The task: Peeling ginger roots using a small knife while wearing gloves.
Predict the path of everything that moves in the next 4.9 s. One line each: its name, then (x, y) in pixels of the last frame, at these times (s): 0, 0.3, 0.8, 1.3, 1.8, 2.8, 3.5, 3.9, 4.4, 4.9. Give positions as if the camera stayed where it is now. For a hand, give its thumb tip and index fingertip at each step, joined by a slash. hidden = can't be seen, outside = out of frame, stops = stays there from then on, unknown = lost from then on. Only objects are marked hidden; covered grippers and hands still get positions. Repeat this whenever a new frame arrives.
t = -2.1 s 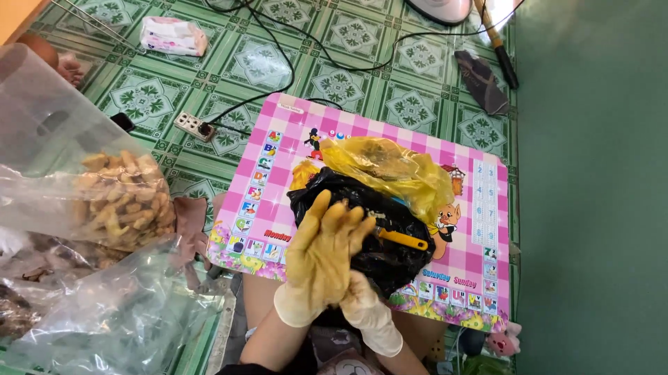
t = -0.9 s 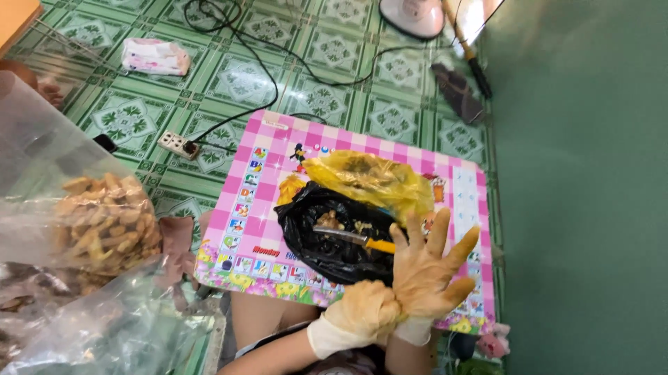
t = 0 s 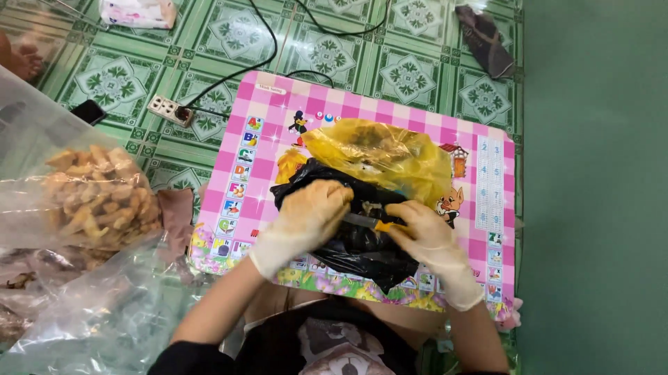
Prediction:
small knife with yellow handle: (374, 224) (391, 205) (392, 200) (389, 203) (386, 197) (373, 218) (367, 220) (366, 221) (362, 219) (357, 219)
knobby piece of ginger root: (340, 206) (342, 202) (346, 202) (353, 191) (362, 205) (354, 195) (358, 200) (358, 200) (362, 202) (361, 194)
left hand: (349, 208)/(349, 200) (347, 189)/(353, 179) (356, 200)/(352, 190) (369, 210)/(368, 180) (366, 237)/(374, 190) (347, 170)/(370, 206) (363, 175)/(377, 192) (355, 187)/(365, 191) (352, 201)/(360, 192) (357, 184)/(356, 215)
right hand: (389, 231)/(386, 210) (406, 224)/(401, 206) (399, 213)/(388, 190) (397, 206)/(382, 185) (395, 207)/(381, 188) (370, 228)/(368, 196) (366, 228)/(368, 204) (364, 231)/(370, 206) (366, 225)/(369, 210) (365, 224)/(364, 213)

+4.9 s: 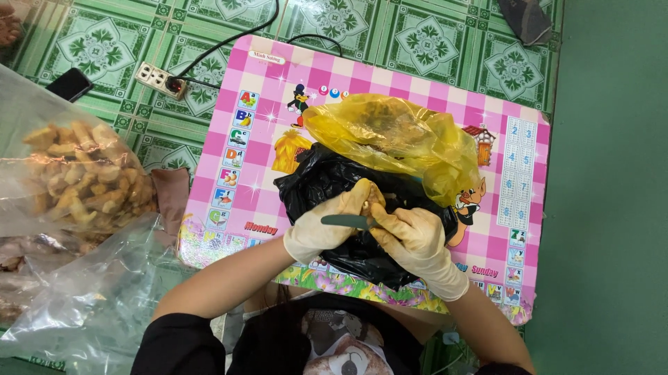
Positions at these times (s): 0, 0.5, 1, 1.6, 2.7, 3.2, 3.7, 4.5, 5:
small knife with yellow handle: (366, 223) (373, 217) (384, 212) (373, 232) (380, 218) (372, 214) (383, 208) (369, 212) (374, 203)
knobby piece of ginger root: (372, 202) (366, 197) (344, 187) (362, 210) (374, 194) (372, 190) (366, 184) (366, 188) (368, 203)
left hand: (367, 181)/(364, 219) (372, 169)/(358, 220) (343, 152)/(336, 196) (373, 175)/(353, 204) (373, 168)/(390, 182) (366, 170)/(387, 186) (346, 164)/(383, 161) (371, 170)/(386, 175) (371, 178)/(385, 176)
right hand: (375, 226)/(374, 214) (382, 221)/(376, 204) (388, 221)/(384, 191) (374, 236)/(375, 204) (377, 222)/(377, 194) (380, 219)/(374, 195) (385, 219)/(382, 190) (376, 219)/(375, 193) (379, 215)/(378, 190)

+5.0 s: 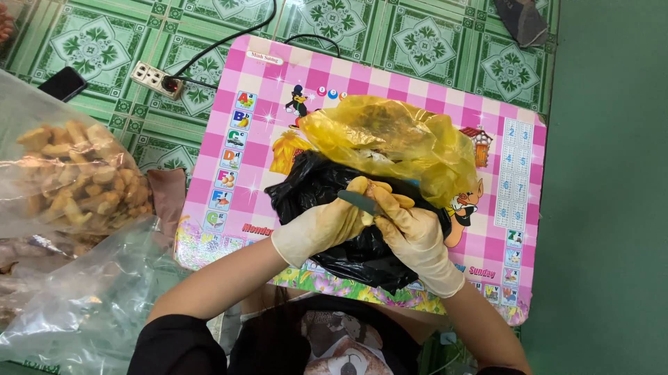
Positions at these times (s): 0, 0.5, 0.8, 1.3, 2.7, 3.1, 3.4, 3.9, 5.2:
small knife with yellow handle: (374, 207) (368, 209) (380, 226) (378, 221) (378, 220) (378, 221) (373, 218) (365, 212) (374, 222)
knobby piece of ginger root: (367, 208) (358, 183) (358, 190) (365, 195) stops
left hand: (371, 183)/(385, 181) (337, 160)/(378, 169) (342, 163)/(385, 171) (347, 176)/(382, 179) (358, 191)/(377, 196) (344, 180)/(381, 194) (373, 175)/(394, 182) (387, 228)/(383, 185) (351, 207)/(370, 177)
right hand: (378, 220)/(377, 195) (389, 231)/(379, 197) (383, 238)/(379, 201) (374, 241)/(380, 203) (383, 237)/(381, 212) (374, 239)/(379, 218) (369, 230)/(378, 219) (371, 232)/(372, 210) (375, 232)/(374, 184)

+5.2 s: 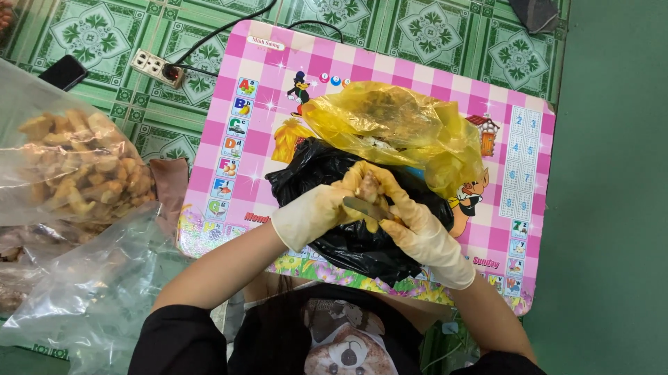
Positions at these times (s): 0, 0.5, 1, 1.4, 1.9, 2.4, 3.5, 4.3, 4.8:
small knife with yellow handle: (380, 214) (387, 186) (382, 211) (384, 209) (380, 201) (396, 196) (390, 190) (386, 190) (397, 188)
knobby piece of ginger root: (368, 190) (372, 187) (362, 166) (359, 163) (360, 162) (381, 180) (387, 170) (379, 178) (379, 182)
left hand: (357, 198)/(376, 168) (380, 177)/(389, 146) (358, 170)/(365, 142) (351, 159)/(366, 145) (359, 169)/(372, 136) (388, 189)/(404, 165) (385, 191)/(386, 147) (386, 201)/(388, 154) (389, 197)/(393, 151)
right hand: (381, 224)/(381, 175) (391, 207)/(392, 171) (382, 213)/(392, 167) (390, 231)/(393, 186) (411, 223)/(392, 194) (406, 204)/(401, 169) (400, 199)/(400, 160) (389, 200)/(399, 166) (393, 204)/(400, 170)

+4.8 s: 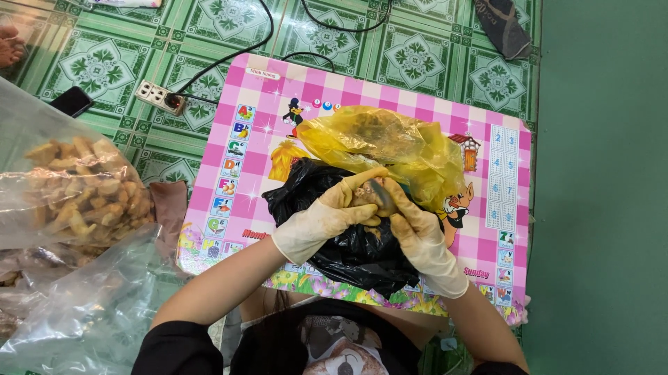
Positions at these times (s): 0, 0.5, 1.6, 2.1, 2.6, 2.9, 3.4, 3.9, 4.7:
small knife with yellow handle: (387, 201) (378, 210) (386, 226) (382, 211) (399, 200) (381, 202) (376, 212) stops
knobby piece of ginger root: (369, 196) (374, 195) (374, 201) (373, 198) (371, 184) (368, 181) (370, 194) (373, 198) (373, 192)
left hand: (380, 209)/(382, 167) (375, 216)/(392, 172) (371, 209)/(386, 182) (371, 203)/(390, 188) (366, 192)/(378, 161) (362, 186)/(378, 158) (366, 193)/(387, 172) (369, 202)/(390, 185) (372, 195)/(391, 170)
right hand: (384, 216)/(389, 184) (386, 225)/(387, 189) (398, 235)/(391, 205) (389, 221)/(390, 201) (418, 203)/(405, 177) (411, 212)/(403, 182) (409, 218)/(403, 186) stops

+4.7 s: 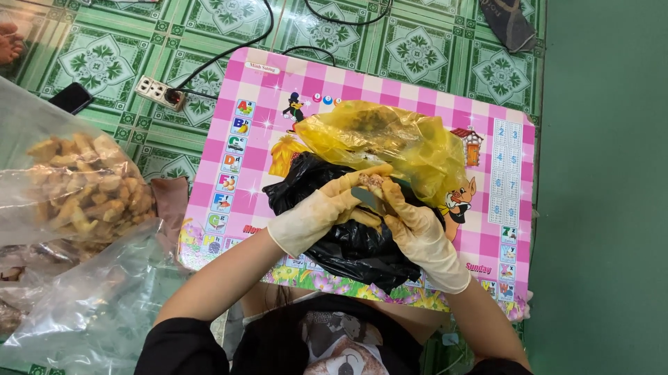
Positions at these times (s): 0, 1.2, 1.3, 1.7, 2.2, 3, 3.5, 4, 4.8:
small knife with yellow handle: (377, 205) (376, 207) (377, 204) (388, 200) (403, 197) (403, 193) (383, 204) (390, 201) (384, 219)
knobby piece of ginger root: (372, 187) (361, 166) (357, 162) (357, 162) (358, 162) (360, 164) (358, 166) (367, 188) (369, 191)
left hand: (371, 190)/(390, 166) (356, 167)/(370, 143) (348, 163)/(364, 138) (342, 162)/(360, 140) (347, 164)/(361, 140) (349, 167)/(365, 148) (351, 168)/(367, 141) (368, 199)/(381, 159) (374, 207)/(387, 172)
right hand: (407, 212)/(404, 179) (414, 213)/(412, 179) (413, 211)/(413, 178) (412, 208)/(413, 175) (409, 201)/(411, 168) (400, 209)/(407, 175) (388, 204)/(397, 175) (382, 206)/(390, 179) (388, 222)/(395, 198)

